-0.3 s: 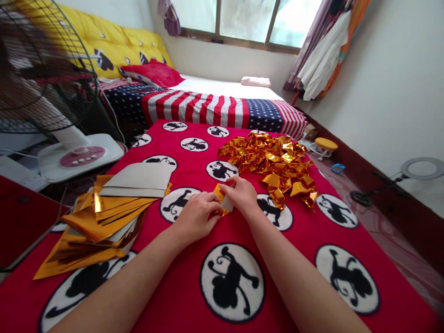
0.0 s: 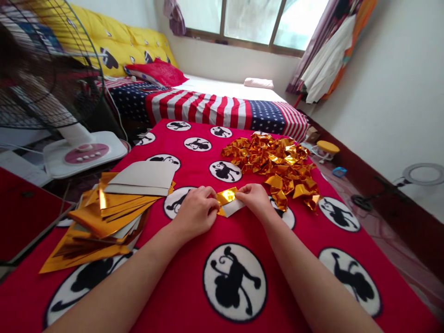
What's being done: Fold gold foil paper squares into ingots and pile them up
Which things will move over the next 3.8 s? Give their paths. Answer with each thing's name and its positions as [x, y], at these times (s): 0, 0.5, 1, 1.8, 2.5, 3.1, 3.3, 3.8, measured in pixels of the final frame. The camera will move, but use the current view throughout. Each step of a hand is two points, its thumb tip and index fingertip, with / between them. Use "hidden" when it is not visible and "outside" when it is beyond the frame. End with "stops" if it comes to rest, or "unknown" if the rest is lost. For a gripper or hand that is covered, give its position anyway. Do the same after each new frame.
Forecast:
gold foil paper square: [230, 202] [230, 216] [223, 218] [231, 201] [228, 208] stops
left hand: [218, 209]/[220, 211] [218, 209]/[220, 208] [220, 208]/[224, 211] [227, 205]/[229, 194] [225, 219]/[228, 221] [222, 216]/[225, 221] [221, 219]/[222, 220] [218, 218]/[219, 222]
right hand: [236, 195]/[236, 197] [245, 209]/[247, 210] [236, 220]/[233, 217] [250, 210]/[240, 204] [234, 221]/[230, 222] [232, 222]/[227, 221] [232, 221]/[228, 224] [229, 216]/[231, 222]

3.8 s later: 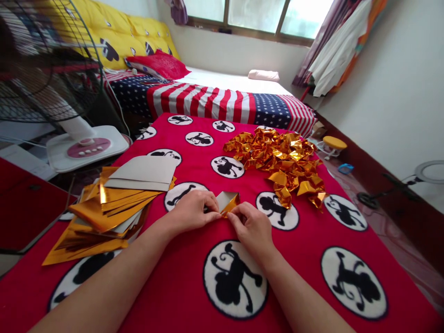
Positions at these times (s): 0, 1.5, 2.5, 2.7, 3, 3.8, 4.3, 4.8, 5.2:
left hand: [219, 214]/[220, 218] [217, 212]/[215, 217] [220, 214]/[227, 212] [220, 214]/[225, 215] [214, 208]/[224, 211] [223, 213]/[229, 214] [223, 213]/[226, 215] [210, 203]/[222, 208] [218, 211]/[225, 212]
right hand: [231, 213]/[233, 218] [231, 211]/[234, 217] [237, 217]/[231, 216] [227, 220]/[222, 217] [229, 216]/[221, 216] [234, 211]/[228, 212] [228, 224]/[226, 233] [230, 215]/[224, 217] [237, 211]/[230, 210]

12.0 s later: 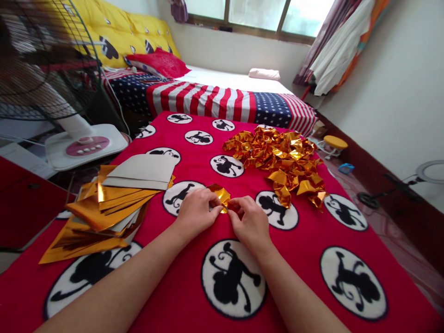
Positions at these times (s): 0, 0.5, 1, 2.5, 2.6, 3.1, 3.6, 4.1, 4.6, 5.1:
left hand: [220, 207]/[218, 208] [220, 205]/[226, 203] [220, 205]/[226, 203] [204, 208]/[215, 206] [203, 214]/[215, 207] [209, 205]/[214, 207] [211, 205]/[212, 206] [213, 210]/[217, 207] [214, 200]/[212, 202] [213, 198]/[211, 201]
right hand: [232, 210]/[230, 205] [232, 210]/[230, 205] [232, 207]/[230, 204] [235, 202]/[228, 205] [236, 206]/[228, 205] [231, 211]/[227, 204] [231, 210]/[226, 204] [231, 204]/[228, 206] [232, 200]/[229, 202] [232, 198]/[232, 202]

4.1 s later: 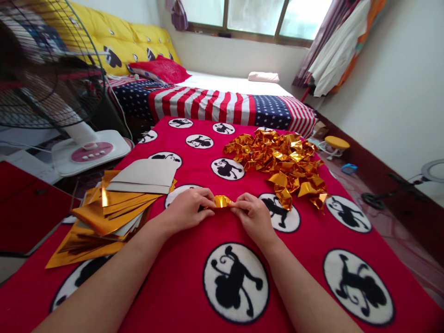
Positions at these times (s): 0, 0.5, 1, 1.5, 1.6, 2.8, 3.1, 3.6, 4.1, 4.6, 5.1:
left hand: [214, 214]/[218, 211] [215, 204]/[213, 206] [214, 201]/[212, 205] [214, 200]/[210, 204] [214, 200]/[210, 203] [215, 200]/[214, 196] [216, 197]/[216, 197] [218, 195]/[217, 199] [218, 195]/[214, 201] [224, 201]/[219, 203] [218, 194]/[213, 197]
right hand: [232, 207]/[229, 209] [233, 203]/[230, 205] [233, 201]/[233, 205] [232, 200]/[234, 204] [232, 200]/[234, 204] [228, 199]/[230, 201] [226, 199]/[224, 201] [227, 197]/[225, 197] [227, 197]/[224, 202] [225, 200]/[223, 206] [222, 199]/[221, 210]

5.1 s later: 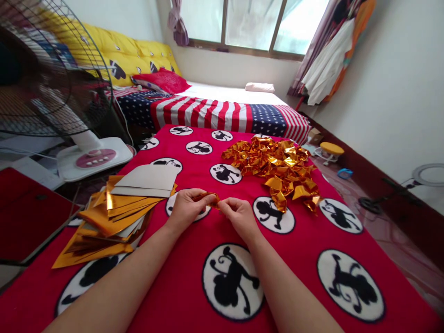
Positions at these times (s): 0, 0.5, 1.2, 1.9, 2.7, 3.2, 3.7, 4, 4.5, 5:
left hand: [217, 197]/[212, 200] [218, 197]/[215, 201] [212, 192]/[208, 202] [218, 195]/[214, 207] [212, 189]/[215, 194] [217, 196]/[215, 194] [217, 195]/[216, 194] [220, 201]/[218, 197] [213, 199]/[214, 202] [220, 203]/[210, 211]
right hand: [220, 202]/[219, 212] [219, 204]/[222, 213] [224, 202]/[226, 211] [224, 199]/[223, 208] [228, 199]/[227, 193] [229, 197]/[227, 193] [226, 200]/[226, 194] [231, 202]/[229, 201] stops

